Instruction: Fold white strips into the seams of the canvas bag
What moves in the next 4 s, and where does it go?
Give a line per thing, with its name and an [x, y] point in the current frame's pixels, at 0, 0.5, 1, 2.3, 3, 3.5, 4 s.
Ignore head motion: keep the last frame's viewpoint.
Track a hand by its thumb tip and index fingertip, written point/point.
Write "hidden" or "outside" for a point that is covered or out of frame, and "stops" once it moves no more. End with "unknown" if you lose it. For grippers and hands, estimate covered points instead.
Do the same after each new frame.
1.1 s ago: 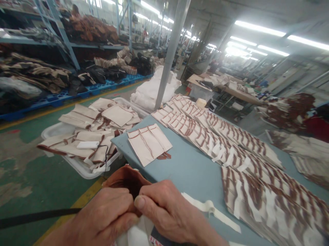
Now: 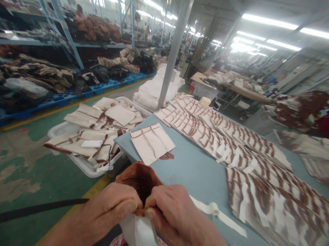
cream canvas bag with brown lining: [139, 212] [138, 198] [139, 197] [159, 212] [163, 215] [157, 213] [147, 195]
left hand: [134, 203]/[126, 222] [141, 234]/[124, 245] [153, 236]/[131, 237] [137, 181]/[139, 209] [142, 196]/[132, 213] unknown
right hand: [146, 209]/[149, 221] [145, 223]/[152, 229] [154, 228]/[157, 230] [179, 183]/[188, 198] [181, 193]/[192, 207] [187, 216]/[186, 231] [160, 222]/[158, 229]

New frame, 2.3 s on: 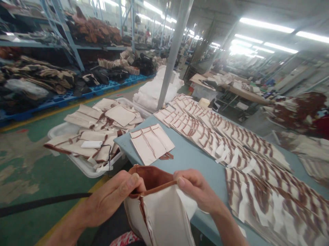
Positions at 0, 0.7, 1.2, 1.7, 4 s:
cream canvas bag with brown lining: [158, 207] [162, 209] [157, 208] [147, 191] [159, 196]
left hand: [138, 177]/[139, 205] [142, 192]/[133, 208] unknown
right hand: [177, 178]/[187, 194] [180, 186]/[191, 202] [186, 210]/[185, 225] [159, 217]/[157, 224] [166, 233]/[161, 223]

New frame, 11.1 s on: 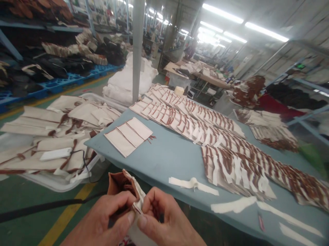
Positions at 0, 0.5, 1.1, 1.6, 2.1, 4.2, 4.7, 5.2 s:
cream canvas bag with brown lining: [130, 206] [128, 213] [119, 210] [119, 215] [117, 200] [140, 223] [151, 216] [160, 210]
right hand: [136, 221]/[145, 219] [124, 215]/[135, 217] [123, 214]/[128, 217] [119, 213]/[125, 215] [125, 211]/[126, 217] [146, 214]/[146, 218] [183, 191]/[185, 194] [208, 189]/[210, 188]

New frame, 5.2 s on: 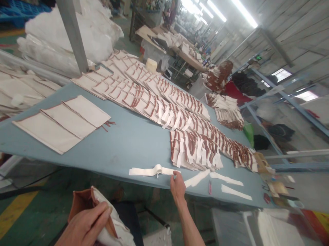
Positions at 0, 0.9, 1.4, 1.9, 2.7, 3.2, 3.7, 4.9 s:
cream canvas bag with brown lining: [103, 220] [124, 209] [125, 204] [125, 202] [132, 193] [132, 193] [132, 193] [123, 197]
long white strip: [157, 169] [157, 169] [160, 173] [164, 173] [166, 171] [168, 172] hidden [165, 172]
left hand: [108, 211]/[111, 212] [131, 191]/[125, 204] [130, 186]/[126, 197] [136, 185]/[134, 186] [143, 176]/[145, 169] [143, 176]/[145, 169] unknown
right hand: [170, 175]/[173, 173] [179, 174]/[182, 175] [186, 172]/[187, 172] [186, 173]/[188, 172] [190, 172]/[190, 173] [198, 168]/[197, 170] [168, 179]/[169, 175] [142, 171]/[144, 174]

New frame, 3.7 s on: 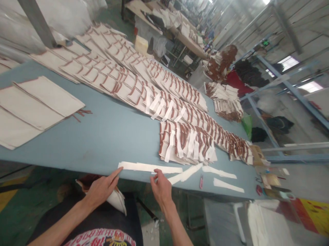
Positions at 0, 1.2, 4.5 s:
cream canvas bag with brown lining: [108, 195] [95, 198] [71, 222]
long white strip: hidden [148, 169] [31, 213]
right hand: [152, 177]/[154, 172] [122, 168]/[124, 171] [89, 175]/[80, 197]

